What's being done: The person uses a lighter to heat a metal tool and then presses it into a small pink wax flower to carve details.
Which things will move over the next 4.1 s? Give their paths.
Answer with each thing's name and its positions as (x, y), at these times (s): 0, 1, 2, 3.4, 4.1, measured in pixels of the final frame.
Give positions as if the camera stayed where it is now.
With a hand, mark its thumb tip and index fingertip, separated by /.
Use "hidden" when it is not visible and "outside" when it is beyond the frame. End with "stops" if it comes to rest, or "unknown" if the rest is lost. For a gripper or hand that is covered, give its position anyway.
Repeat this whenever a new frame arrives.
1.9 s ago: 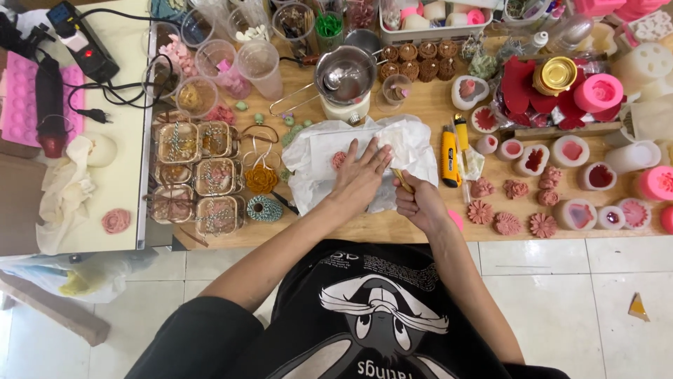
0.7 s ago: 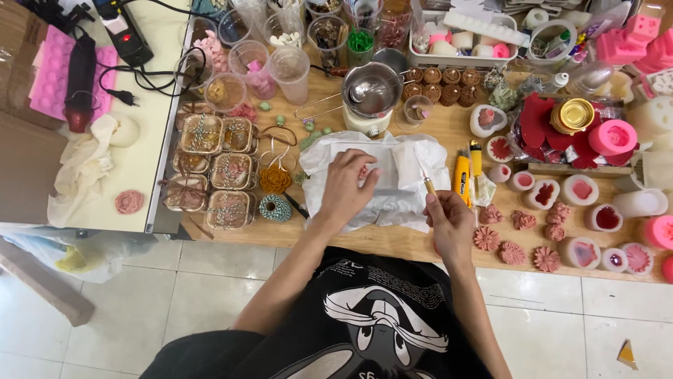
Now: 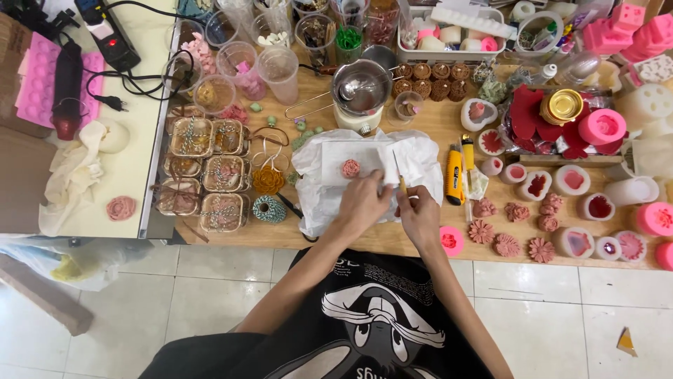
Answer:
wooden-handled metal awl: (402, 181) (420, 179) (448, 152) (414, 186) (417, 182)
left hand: (391, 185)/(386, 177) (391, 190)/(386, 170) (373, 179)/(399, 152) (379, 180)/(381, 168) (382, 181)/(385, 167)
right hand: (400, 192)/(404, 197) (423, 191)/(414, 193) (433, 158)/(445, 155) (422, 191)/(425, 186) (423, 186)/(425, 182)

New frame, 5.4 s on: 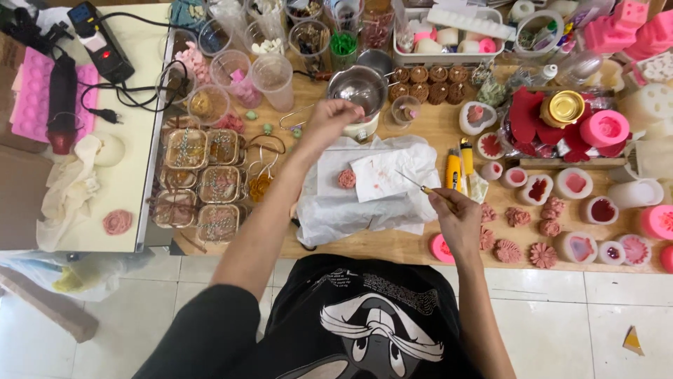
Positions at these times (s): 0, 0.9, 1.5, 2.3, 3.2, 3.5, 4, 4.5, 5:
wooden-handled metal awl: (425, 189) (409, 201) (409, 199) (412, 202) (424, 195) (416, 189) (431, 188) (415, 187) (417, 182)
small pink wax flower: (347, 179) (347, 179) (347, 179) (347, 179) (347, 179) (346, 179) (364, 172) (376, 173) (380, 176)
left hand: (360, 111)/(363, 112) (370, 190)/(370, 174) (368, 195)/(371, 178) (374, 185)/(374, 185) (347, 159)/(343, 135) (348, 195)/(347, 165) (370, 186)/(364, 158) (379, 187)/(377, 160) (381, 190)/(381, 165)
right hand: (432, 195)/(434, 192) (417, 205)/(417, 201) (414, 203)/(414, 200) (418, 205)/(419, 201) (432, 203)/(431, 198) (423, 202)/(421, 194) (441, 195)/(444, 188) (419, 192)/(422, 187) (421, 182)/(428, 180)

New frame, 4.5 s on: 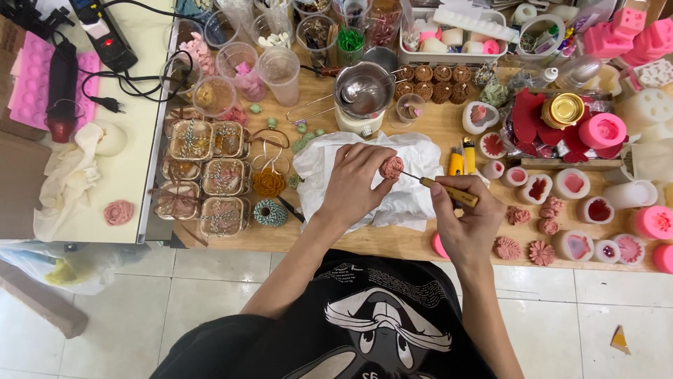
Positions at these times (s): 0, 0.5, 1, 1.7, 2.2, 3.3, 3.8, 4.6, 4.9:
wooden-handled metal awl: (427, 182) (428, 178) (415, 179) (378, 190) stops
small pink wax flower: (391, 167) (395, 171) (361, 164) (377, 141) (380, 143) (374, 142) (381, 132) (395, 162) (381, 157)
candle wick with metal tab: hidden hidden hidden hidden hidden (513, 43) (487, 72) (411, 160) (431, 155)
left hand: (394, 182)/(393, 154) (395, 184)/(396, 159) (370, 177)/(359, 153) (385, 151)/(376, 127) (386, 153)/(377, 127) (381, 152)/(370, 129) (390, 143)/(379, 119) (390, 164)/(404, 144) (372, 158)/(393, 143)
right hand: (436, 186)/(439, 181) (438, 176)/(444, 175) (415, 185)/(415, 168) (487, 130)/(489, 132) (491, 60)/(492, 60) (517, 51)/(520, 49) (523, 33)/(520, 29) (419, 146)/(415, 146) (444, 141)/(438, 139)

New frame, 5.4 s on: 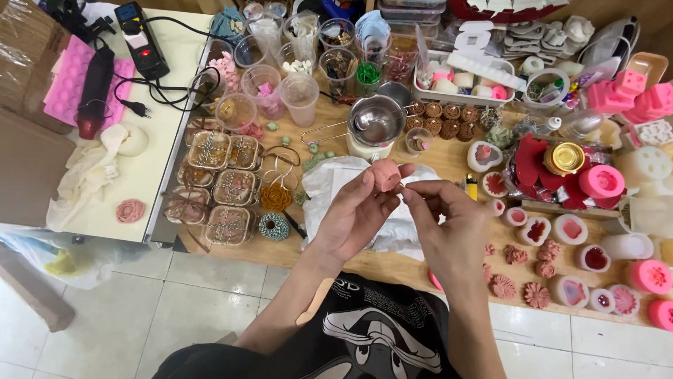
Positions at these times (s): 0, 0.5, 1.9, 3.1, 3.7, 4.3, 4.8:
small pink wax flower: (385, 175) (395, 183) (401, 187) (403, 189) (407, 192) (406, 201) (365, 195)
candle wick with metal tab: (403, 187) hidden (419, 205) (415, 200) (407, 192) (401, 189) (364, 192)
left hand: (363, 173)/(383, 181) (380, 188)/(399, 169) (385, 193)/(404, 174) (388, 195)/(406, 176) (386, 194)/(403, 199) (397, 208)/(410, 187) (374, 204)/(363, 186)
right hand: (410, 195)/(412, 189) (410, 200)/(413, 197) (415, 205)/(421, 199) (420, 205)/(422, 202) (418, 213)/(426, 204) (410, 214)/(421, 174) (401, 198)/(410, 203)

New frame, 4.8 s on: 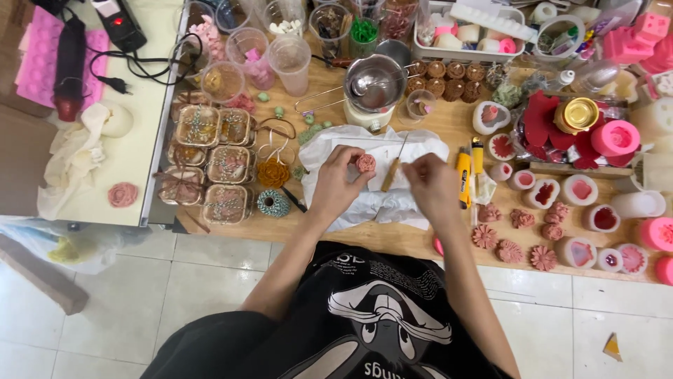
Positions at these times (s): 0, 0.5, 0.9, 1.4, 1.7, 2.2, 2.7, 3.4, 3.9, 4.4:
wooden-handled metal awl: (395, 164) (402, 164) (398, 168) (435, 177) (418, 188) (407, 177) (411, 164) (434, 187) (439, 165) (442, 178)
small pink wax flower: (365, 163) (383, 169) (383, 169) (384, 170) (386, 172) (387, 168) (385, 159) (398, 183) (400, 166) (401, 170)
candle wick with metal tab: (364, 160) hidden hidden hidden hidden hidden hidden hidden (405, 162) (406, 163)
left hand: (375, 173)/(363, 154) (390, 178)/(384, 159) (388, 175)/(385, 157) (391, 171)/(391, 164) (388, 170)/(393, 165) (392, 178)/(390, 159) (393, 174)/(385, 148) (391, 202)/(413, 172) (390, 181)/(412, 147) (388, 174)/(416, 152)
right hand: (403, 165)/(413, 169) (399, 173)/(415, 163) (395, 177)/(415, 161) (439, 186)/(428, 174) (420, 187)/(409, 164) (406, 182)/(393, 163) (416, 181)/(403, 149) (459, 184)/(419, 192) (449, 172)/(407, 148) (451, 181)/(405, 147)

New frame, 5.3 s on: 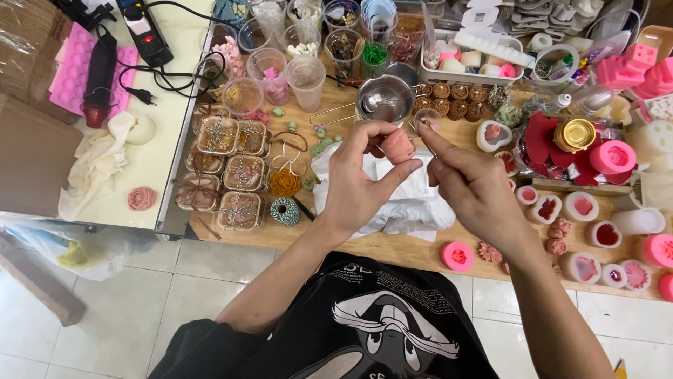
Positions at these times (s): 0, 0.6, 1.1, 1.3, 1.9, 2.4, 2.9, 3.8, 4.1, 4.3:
wooden-handled metal awl: (434, 156) (434, 167) (431, 149) (428, 150) (421, 124) (423, 130) (425, 135) (425, 112) (449, 131) (459, 136)
small pink wax flower: (397, 146) (399, 149) (389, 149) (392, 151) (396, 135) (393, 145) (383, 135) (403, 114) (405, 121) (398, 121)
candle wick with metal tab: hidden hidden (392, 144) (397, 142) hidden hidden (387, 128) (410, 102) (412, 111) (406, 111)
left hand: (419, 166)/(394, 129) (402, 164)/(411, 139) (369, 131)/(399, 132) (368, 128)/(400, 142) (382, 126)/(406, 148) (407, 121)/(390, 157) (370, 92)/(388, 164) (384, 100)/(425, 97) (383, 110)/(423, 102) (376, 112)/(415, 101)
right hand: (436, 169)/(422, 127) (447, 170)/(418, 169) (434, 159)/(399, 126) (435, 159)/(404, 132) (468, 162)/(420, 112) (443, 171)/(399, 161) (434, 148)/(401, 131) (451, 141)/(420, 102) (447, 141)/(446, 90) (456, 146)/(464, 97)

